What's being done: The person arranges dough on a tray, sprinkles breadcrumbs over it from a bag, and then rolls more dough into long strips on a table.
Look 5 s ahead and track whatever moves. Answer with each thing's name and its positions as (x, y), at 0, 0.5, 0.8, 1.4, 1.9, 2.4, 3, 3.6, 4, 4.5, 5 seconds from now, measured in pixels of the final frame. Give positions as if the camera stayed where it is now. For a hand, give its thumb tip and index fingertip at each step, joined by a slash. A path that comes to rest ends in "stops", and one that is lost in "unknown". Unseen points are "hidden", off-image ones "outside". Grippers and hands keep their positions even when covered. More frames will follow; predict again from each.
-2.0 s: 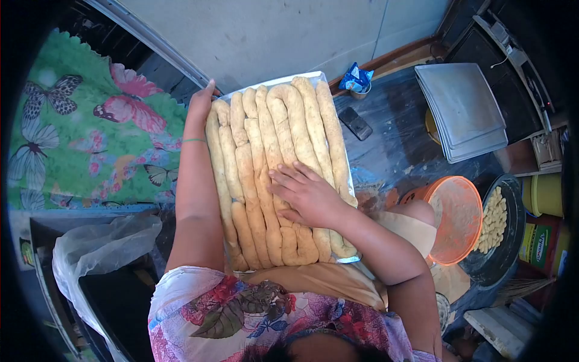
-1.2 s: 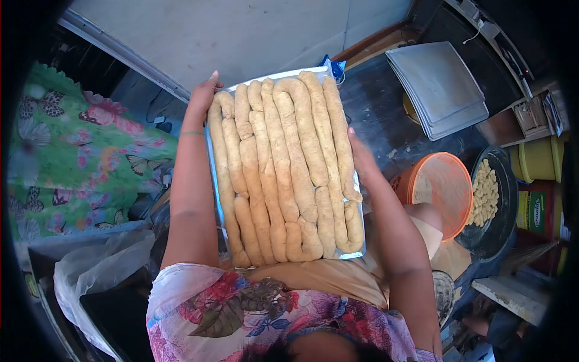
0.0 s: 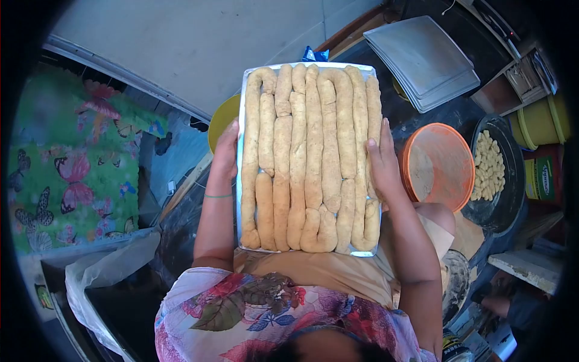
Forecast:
metal tray of long dough rolls: (309, 157) (310, 158) (310, 158) (309, 158) (312, 159) (324, 163) (324, 166) stops
left hand: (237, 121)/(251, 114) (245, 126)/(247, 117) (246, 125)/(247, 116) (246, 125)/(246, 117) (247, 127)/(249, 118) (251, 124)/(254, 116) (251, 122)/(257, 113) (246, 128)/(265, 128) (247, 126)/(265, 124) (244, 124)/(263, 126) (242, 128)/(262, 124)

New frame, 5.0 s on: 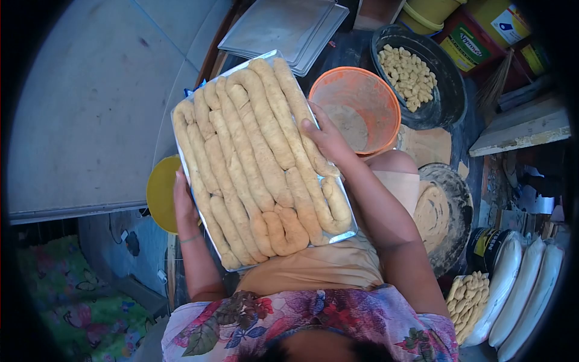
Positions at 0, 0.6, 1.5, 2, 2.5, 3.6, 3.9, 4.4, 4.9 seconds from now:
metal tray of long dough rolls: (261, 161) (302, 132) (346, 128) (348, 126) stops
left hand: (178, 170)/(193, 158) (212, 110)/(232, 96) (306, 84)/(304, 87) (313, 81)/(308, 88) (317, 86)/(300, 87) (307, 99)/(300, 88) (308, 100)/(300, 89) (322, 100)/(316, 84) (384, 140)/(379, 117)
right hand: (301, 119)/(304, 103) (404, 134)/(372, 105) (406, 123)/(400, 114) (395, 126)/(401, 125) (410, 120)/(417, 118) (372, 141)/(374, 122) (371, 136)/(374, 120) (373, 135)/(376, 117) (482, 171)/(483, 164)

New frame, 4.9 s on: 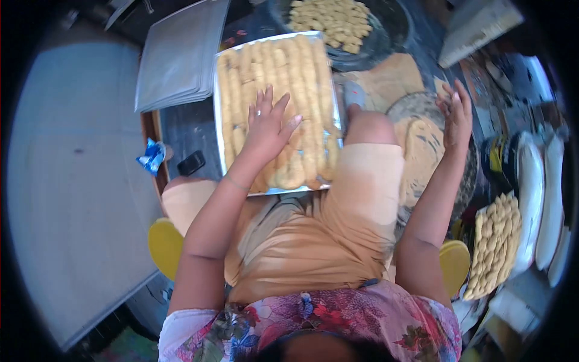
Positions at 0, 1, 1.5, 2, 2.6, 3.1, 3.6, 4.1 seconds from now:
long crumb-coated dough strip: hidden (421, 159) (449, 158) (444, 153) (266, 163) (281, 170) (311, 166) (311, 166)
left hand: (301, 120)/(287, 96) (413, 160)/(419, 148) (450, 164)/(452, 146) (449, 162)/(447, 143) (231, 154)/(221, 150) (259, 181)/(255, 160) (421, 139)/(420, 103) (422, 143)/(421, 138)
right hand: (452, 92)/(451, 80) (416, 163)/(419, 158) (430, 161)/(429, 157) (420, 149)/(428, 144) (310, 167)/(297, 148) (319, 172)/(309, 157) (475, 135)/(467, 117) (381, 174)/(383, 176)

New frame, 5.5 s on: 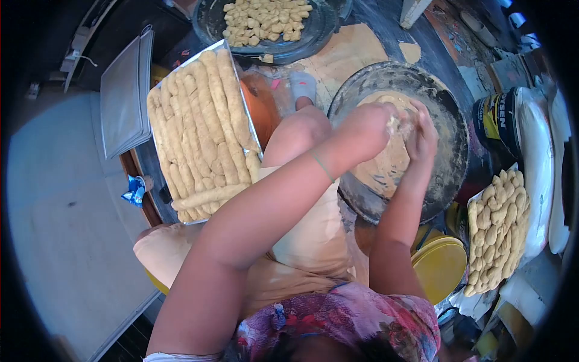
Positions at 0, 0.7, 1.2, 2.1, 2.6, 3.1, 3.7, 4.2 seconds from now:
short crumb-coated dough strips: (396, 123) (373, 122) (413, 177) (379, 194) (390, 157) (236, 151) (212, 171) (222, 167)
left hand: (390, 131)/(391, 116) (368, 105)/(367, 98) (409, 152)/(413, 153) (408, 187)/(409, 157) (394, 157)/(399, 144) (170, 181)/(168, 155) (169, 184)/(171, 181) (179, 191)/(172, 183)
right hand: (416, 110)/(408, 101) (381, 127)/(377, 126) (419, 178)/(423, 169) (379, 179)/(389, 153) (364, 181)/(372, 165) (213, 225)/(213, 163) (202, 191)/(202, 169) (218, 175)/(214, 159)

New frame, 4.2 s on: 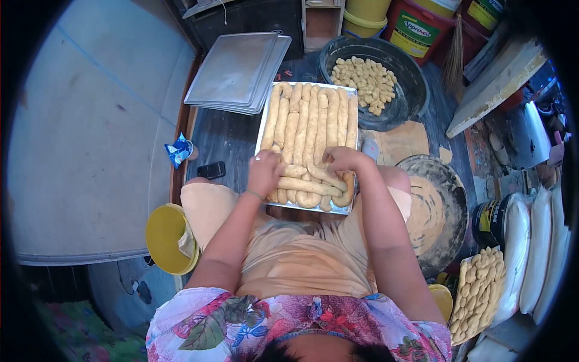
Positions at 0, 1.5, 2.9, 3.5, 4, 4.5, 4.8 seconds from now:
left hand: (282, 166)/(278, 157) (295, 179)/(293, 156) (260, 166)/(258, 156) stops

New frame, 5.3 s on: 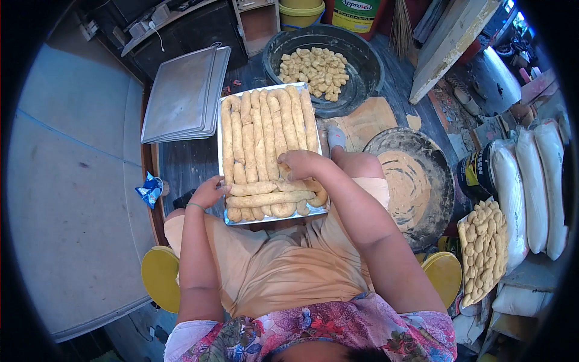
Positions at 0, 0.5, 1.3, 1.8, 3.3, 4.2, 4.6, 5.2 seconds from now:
right hand: (292, 180)/(280, 161) (290, 181)/(281, 163) (290, 182)/(281, 162) (291, 181)/(281, 162) (290, 180)/(279, 161) (290, 180)/(280, 162) (290, 180)/(279, 161) (280, 179)/(272, 157)

